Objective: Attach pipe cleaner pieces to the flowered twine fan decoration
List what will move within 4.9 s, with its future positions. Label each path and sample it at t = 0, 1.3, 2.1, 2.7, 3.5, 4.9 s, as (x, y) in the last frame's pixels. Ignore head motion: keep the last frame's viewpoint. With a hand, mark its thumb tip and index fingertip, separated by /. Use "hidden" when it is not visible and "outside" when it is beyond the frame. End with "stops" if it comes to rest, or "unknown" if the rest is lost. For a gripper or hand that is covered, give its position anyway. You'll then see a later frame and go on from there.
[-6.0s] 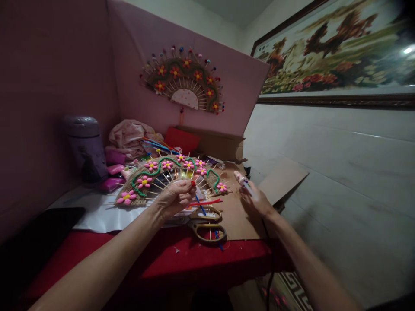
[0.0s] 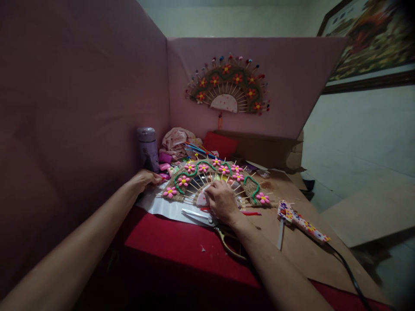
right hand: (206, 192)/(207, 195) (206, 192)/(207, 195) (207, 192)/(206, 195) (207, 192)/(207, 194) (206, 193)/(207, 195) (197, 192)/(196, 195)

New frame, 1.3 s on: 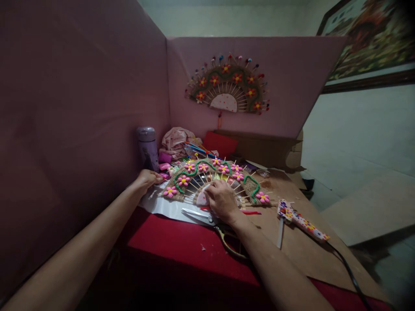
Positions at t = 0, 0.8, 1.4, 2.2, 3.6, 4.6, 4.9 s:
right hand: (206, 192)/(207, 194) (207, 192)/(206, 194) (206, 191)/(207, 194) (206, 192)/(207, 194) (197, 192)/(196, 194) (192, 192)/(191, 192) (192, 191)/(192, 192)

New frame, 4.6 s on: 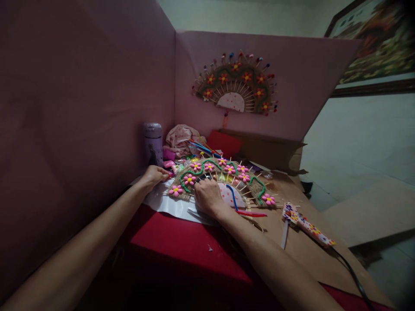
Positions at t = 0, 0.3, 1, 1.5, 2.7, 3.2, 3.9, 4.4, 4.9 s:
blue pipe cleaner piece: (233, 194) (233, 195) (235, 193) (235, 191) (235, 191) (235, 191) (237, 210) (237, 198) (239, 186)
left hand: (173, 177)/(172, 176) (173, 177)/(171, 176) (174, 172)/(171, 171) (181, 163)/(177, 163) (182, 164)/(178, 164) (181, 163)/(177, 163) (186, 157)/(186, 161) (233, 190)/(231, 196) (227, 195)/(230, 193)
right hand: (198, 190)/(197, 191) (198, 190)/(197, 191) (199, 186)/(199, 187) (203, 179)/(202, 181) (202, 180)/(201, 181) (203, 180)/(202, 181) (219, 170)/(220, 173) (240, 187)/(243, 199) (238, 192)/(240, 200)

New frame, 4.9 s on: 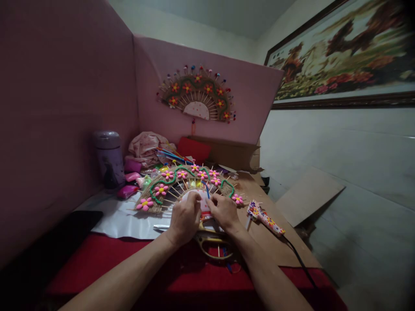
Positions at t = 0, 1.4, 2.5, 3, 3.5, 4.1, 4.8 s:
blue pipe cleaner piece: (208, 193) (218, 188) (220, 199) (211, 190) (217, 192) (216, 188) (200, 202)
left hand: (197, 205)/(200, 202) (205, 206)/(205, 214) (207, 217)/(209, 224) (195, 200)/(198, 206) (197, 202)/(199, 206) (199, 202)/(200, 209) (199, 204)/(196, 207)
right hand: (209, 199)/(211, 207) (214, 190)/(214, 198) (223, 184)/(224, 187) (229, 182)/(229, 186) (236, 181)/(238, 189) (249, 182)/(244, 182) (205, 204)/(202, 205)

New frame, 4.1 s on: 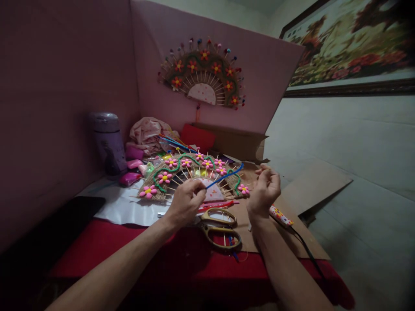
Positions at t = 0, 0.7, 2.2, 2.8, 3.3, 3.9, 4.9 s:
blue pipe cleaner piece: (224, 177) (206, 191) (205, 190) (206, 193) (206, 190) stops
right hand: (259, 171)/(254, 171) (211, 193)/(208, 194) (210, 194)/(204, 194) (209, 196)/(205, 194) (210, 193)/(205, 194) (217, 191)/(207, 188) (216, 193)/(209, 192)

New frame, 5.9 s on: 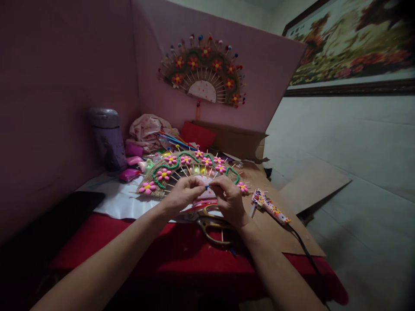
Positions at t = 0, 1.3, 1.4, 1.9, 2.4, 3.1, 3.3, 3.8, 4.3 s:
left hand: (209, 188)/(204, 192) (202, 189)/(206, 193) (203, 187)/(205, 192) (206, 184)/(208, 185) (203, 187)/(207, 188) (205, 179)/(203, 184) (206, 180)/(206, 183) (207, 189)/(206, 194) (209, 184)/(209, 187)

